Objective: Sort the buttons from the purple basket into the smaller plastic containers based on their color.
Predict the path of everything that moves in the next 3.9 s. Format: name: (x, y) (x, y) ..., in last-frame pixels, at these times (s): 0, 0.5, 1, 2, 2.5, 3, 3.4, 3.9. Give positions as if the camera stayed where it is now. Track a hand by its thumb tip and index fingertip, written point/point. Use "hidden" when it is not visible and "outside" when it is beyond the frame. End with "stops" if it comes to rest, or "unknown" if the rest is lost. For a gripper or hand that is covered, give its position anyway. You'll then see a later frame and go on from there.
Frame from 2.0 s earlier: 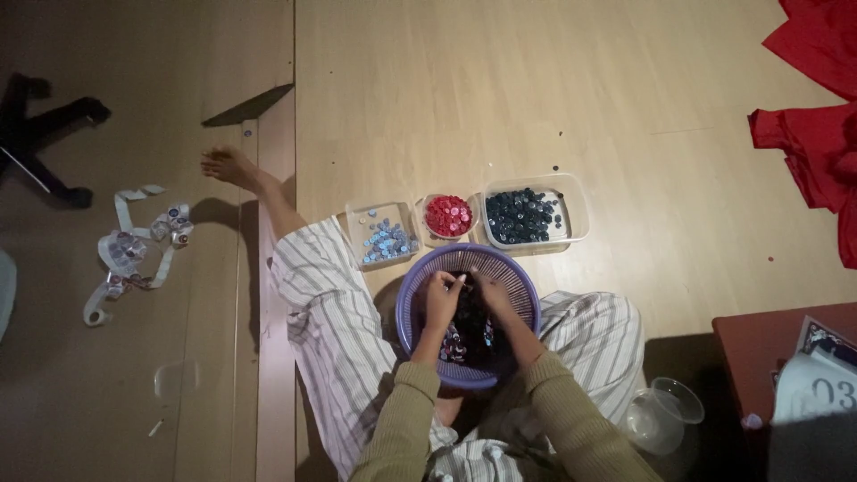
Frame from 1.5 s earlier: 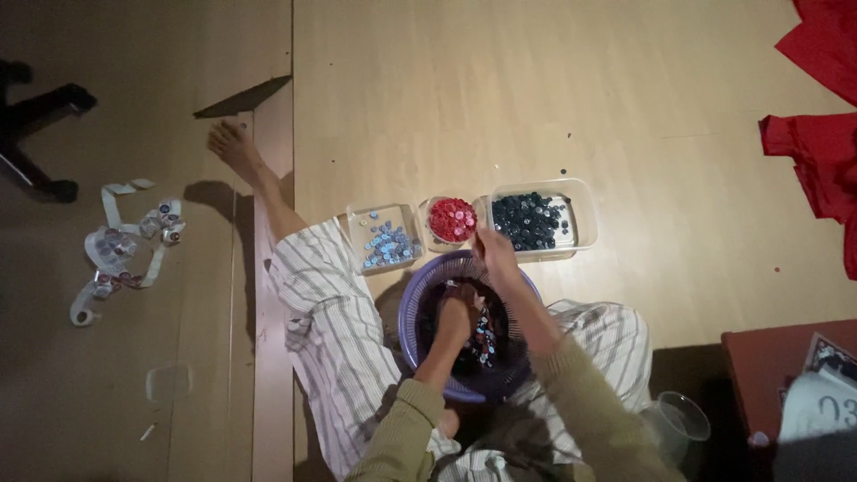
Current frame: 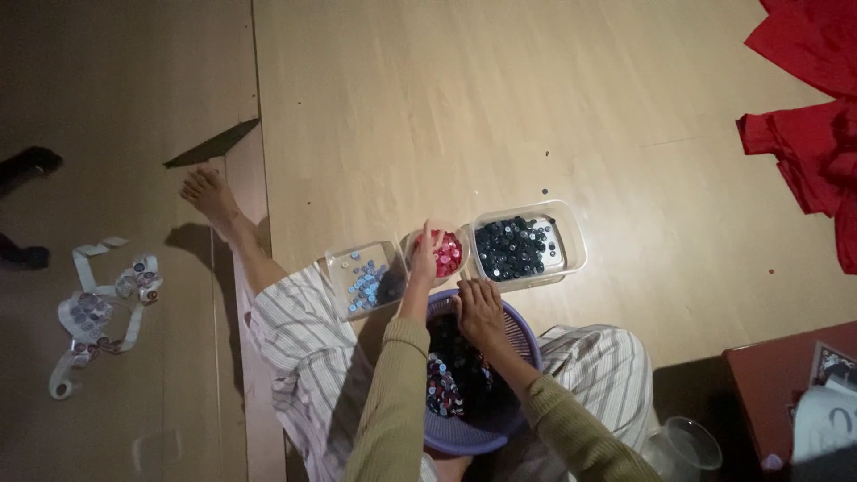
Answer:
purple plastic basket: (466, 370) (465, 370) (463, 372) (465, 369) (460, 369) (459, 368) (452, 349) (450, 323)
left hand: (429, 238)/(425, 218) (441, 252)/(442, 231) (431, 240)/(435, 237) (480, 216)/(484, 219) (436, 254)/(435, 253) (396, 239)/(389, 238) (387, 274)/(379, 271) (441, 311)/(427, 302)
right hand: (452, 297)/(457, 283) (452, 296)/(457, 284) (452, 297)/(458, 287) (451, 294)/(458, 284) (448, 294)/(455, 286) (447, 293)/(453, 285) (446, 290)/(444, 274) (458, 320)/(463, 295)

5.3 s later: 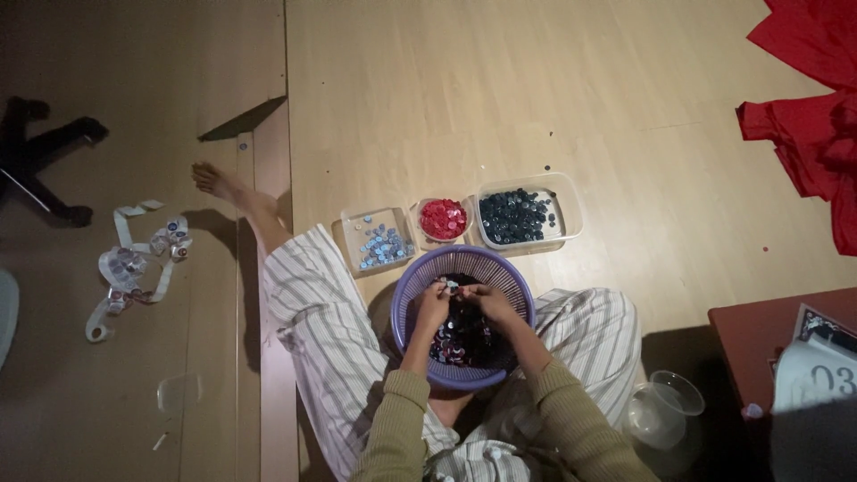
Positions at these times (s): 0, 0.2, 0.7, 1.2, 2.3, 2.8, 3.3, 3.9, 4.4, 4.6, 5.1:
left hand: (449, 288)/(446, 284) (449, 286)/(449, 283) (450, 286)/(453, 280) (448, 286)/(449, 281) (456, 278)/(451, 278) (448, 280)/(450, 280) (451, 279)/(455, 280) (449, 281)/(449, 286) (445, 302)/(443, 299) (445, 305)/(443, 303) (447, 297)/(440, 301)
right hand: (460, 291)/(460, 289) (465, 286)/(464, 284) (463, 293)/(466, 277) (464, 286)/(462, 276) (473, 286)/(472, 282) (461, 288)/(458, 279) (472, 278)/(472, 284) (465, 301)/(464, 290) (474, 273)/(472, 278) (472, 277)/(465, 282) (457, 297)/(456, 293)

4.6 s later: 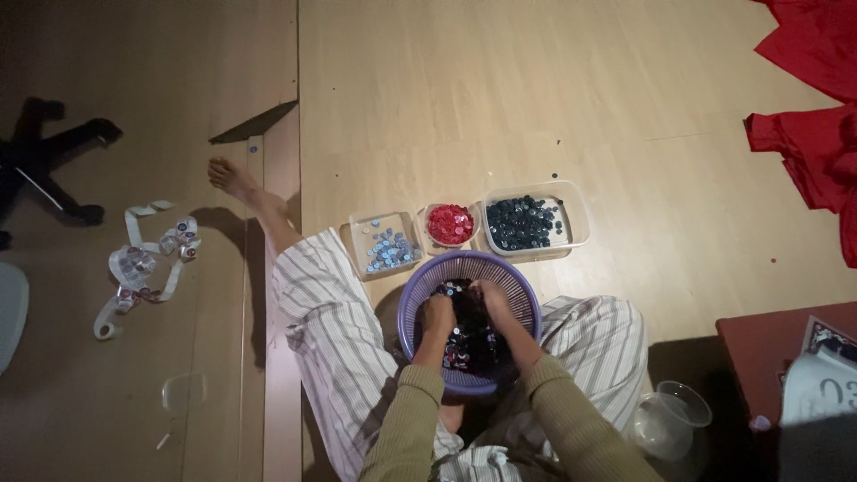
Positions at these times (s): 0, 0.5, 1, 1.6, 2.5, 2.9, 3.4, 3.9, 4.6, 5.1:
left hand: (450, 310)/(448, 308) (452, 302)/(445, 307) (446, 287)/(451, 291) (447, 281)/(454, 285) (459, 302)/(452, 303) (455, 280)/(454, 285) (457, 289)/(457, 294) (451, 280)/(459, 295) (455, 298)/(450, 296) (455, 299)/(453, 303)
right hand: (477, 283)/(470, 287) (462, 302)/(461, 298) (460, 290)/(459, 288) (477, 286)/(476, 284) (470, 303)/(472, 305) (474, 287)/(468, 289) (455, 289)/(458, 301) (462, 285)/(459, 293) (470, 290)/(474, 295) (480, 281)/(474, 289)

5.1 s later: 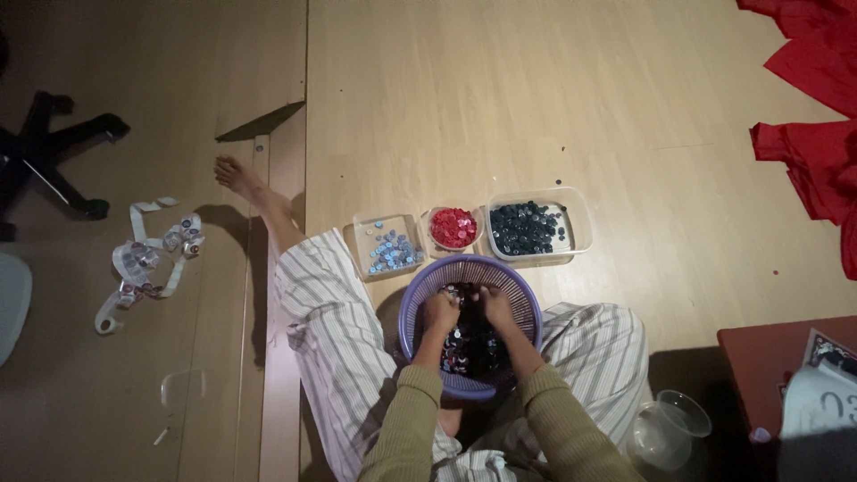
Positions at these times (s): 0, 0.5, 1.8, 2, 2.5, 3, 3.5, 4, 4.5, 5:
left hand: (457, 300)/(455, 305) (456, 282)/(454, 285) (466, 280)/(468, 284) (465, 282)/(466, 284) (458, 281)/(463, 288) (467, 286)/(467, 288) (469, 292)/(464, 297) (458, 312)/(450, 314) (456, 321)/(453, 323) (453, 291)/(454, 301)
right hand: (483, 283)/(477, 291) (472, 315)/(473, 314) (466, 284)/(463, 280) (466, 283)/(465, 282) (471, 280)/(473, 281) (469, 281)/(469, 279) (481, 281)/(478, 281) (473, 300)/(474, 299) (460, 320)/(460, 316) (465, 297)/(459, 301)

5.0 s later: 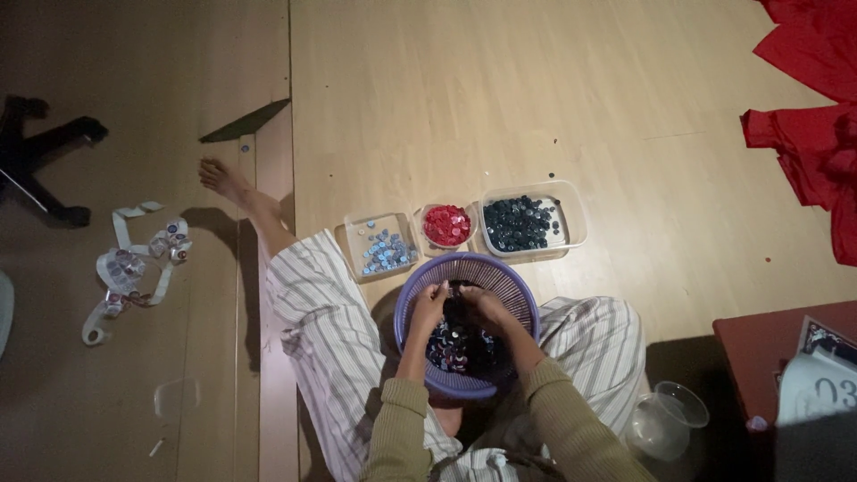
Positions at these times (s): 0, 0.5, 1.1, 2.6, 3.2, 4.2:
left hand: (444, 283)/(446, 293) (445, 283)/(452, 287) (451, 288)/(446, 300) (452, 281)/(450, 286) (461, 290)/(455, 284) (456, 281)/(452, 284)
right hand: (457, 289)/(451, 293) (461, 287)/(459, 287) (459, 307)/(457, 305) (449, 271)/(457, 288) (458, 282)/(456, 287) (458, 285)/(457, 286)

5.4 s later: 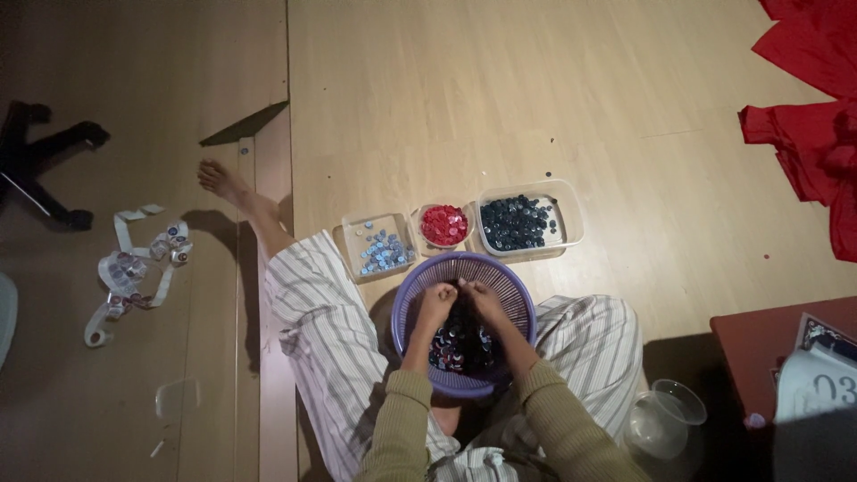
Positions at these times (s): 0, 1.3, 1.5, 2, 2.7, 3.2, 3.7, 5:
purple plastic basket: (463, 324) (463, 324) (463, 324) (463, 324) (450, 331) (439, 334) (453, 312) (453, 312)
left hand: (456, 287)/(454, 289) (461, 302)/(454, 311) (458, 303)/(450, 313) (460, 301)/(451, 312) (505, 220)/(506, 222) (501, 211)/(513, 197) (435, 307)/(427, 294) (445, 289)/(446, 283)
right hand: (463, 282)/(461, 286) (511, 212)/(510, 221) (504, 200)/(503, 205) (519, 202)/(516, 191) (464, 278)/(463, 262) (451, 280)/(457, 260) (439, 291)/(436, 281) (462, 286)/(451, 279)

